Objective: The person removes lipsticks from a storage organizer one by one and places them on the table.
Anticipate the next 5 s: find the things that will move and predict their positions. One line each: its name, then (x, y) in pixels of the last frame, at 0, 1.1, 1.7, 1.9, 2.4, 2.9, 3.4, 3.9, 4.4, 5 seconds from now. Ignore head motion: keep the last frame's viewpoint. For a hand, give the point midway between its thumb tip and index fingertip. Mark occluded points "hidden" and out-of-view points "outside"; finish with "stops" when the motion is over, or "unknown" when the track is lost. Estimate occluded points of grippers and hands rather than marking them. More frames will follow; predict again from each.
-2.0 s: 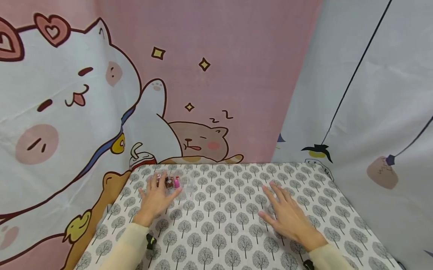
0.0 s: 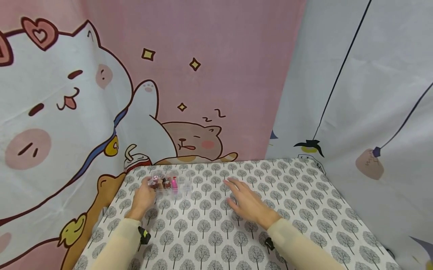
clear plastic lipstick organizer: (172, 184) (178, 185) (184, 184) (188, 185) (193, 187) (202, 189) (209, 191) (213, 194) (219, 197) (223, 200)
bright pink lipstick: (175, 184) (183, 184) (189, 184) (191, 185) (198, 187) (206, 190) (213, 192) (217, 195) (222, 198) (227, 202)
dark red lipstick with clear cap: hidden hidden hidden (185, 185) (191, 187) (199, 189) (206, 192) (211, 195) (215, 198) (220, 202)
left hand: (153, 183) (165, 181) (172, 182) (175, 182) (181, 183) (189, 185) (197, 188) (202, 191) (207, 193) (212, 198)
right hand: (229, 190) (218, 189) (215, 189) (216, 189) (218, 188) (226, 189) (232, 190) (237, 194) (242, 199) (248, 204)

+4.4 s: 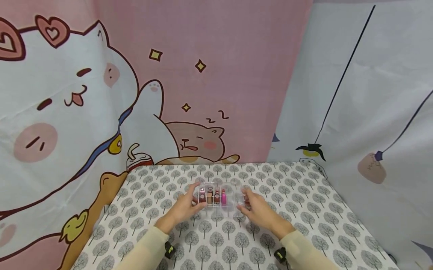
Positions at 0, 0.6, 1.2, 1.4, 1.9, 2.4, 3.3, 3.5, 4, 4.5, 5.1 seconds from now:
bright pink lipstick: (224, 199) (228, 203) (229, 203) (229, 203) (229, 203) (229, 204) (229, 202) (228, 200) (229, 200) (229, 195) (237, 183)
left hand: (209, 193) (214, 198) stops
right hand: (244, 200) (250, 205) (250, 205) (247, 200) (234, 199) (233, 202) (232, 202) (231, 202) (232, 198) (232, 191) (241, 179)

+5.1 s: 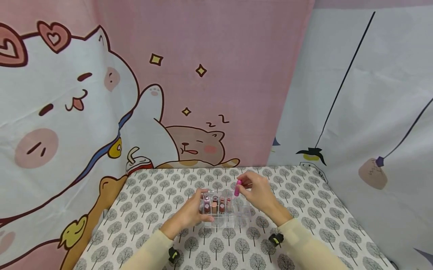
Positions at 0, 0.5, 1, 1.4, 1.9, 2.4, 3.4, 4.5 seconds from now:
bright pink lipstick: (237, 188) (248, 181) (255, 182) (258, 186) (255, 198) stops
right hand: (242, 184) (254, 177) (261, 179) (264, 182) (260, 196) (260, 199) (259, 197) (250, 190)

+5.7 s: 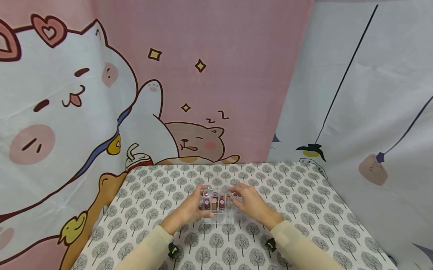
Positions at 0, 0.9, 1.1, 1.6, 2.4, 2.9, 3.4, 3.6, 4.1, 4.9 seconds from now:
slim beige-gold lipstick: (229, 199) (229, 199) (229, 198) (229, 199) (229, 199) (229, 198) (229, 197) (229, 196) (230, 194) (239, 188)
right hand: (235, 196) (233, 197) (233, 197) (232, 197) (232, 196) (232, 194) (233, 192) (233, 192) (234, 190) (245, 182)

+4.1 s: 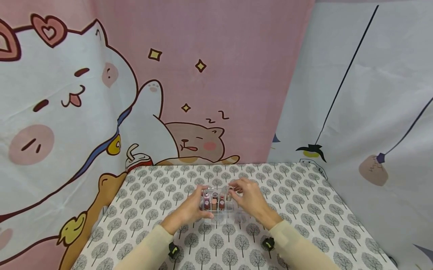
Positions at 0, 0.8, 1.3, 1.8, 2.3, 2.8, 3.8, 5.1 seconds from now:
slim beige-gold lipstick: (230, 194) (239, 189) (252, 182) (262, 184) (263, 194) (261, 199) (261, 199) hidden
right hand: (234, 190) (245, 183) (260, 177) (269, 178) (272, 187) (269, 194) (268, 193) (240, 195)

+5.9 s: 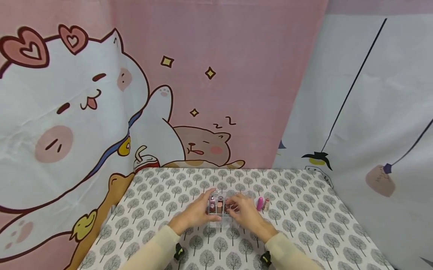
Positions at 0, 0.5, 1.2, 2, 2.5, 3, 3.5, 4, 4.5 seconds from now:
dark red lipstick with clear cap: (227, 208) (227, 208) (228, 207) (228, 206) (229, 203) (232, 200) (241, 197) (252, 192) (267, 187)
right hand: (232, 208) (230, 208) (231, 208) (232, 204) (233, 199) (236, 196) (246, 192) (256, 188) (271, 184)

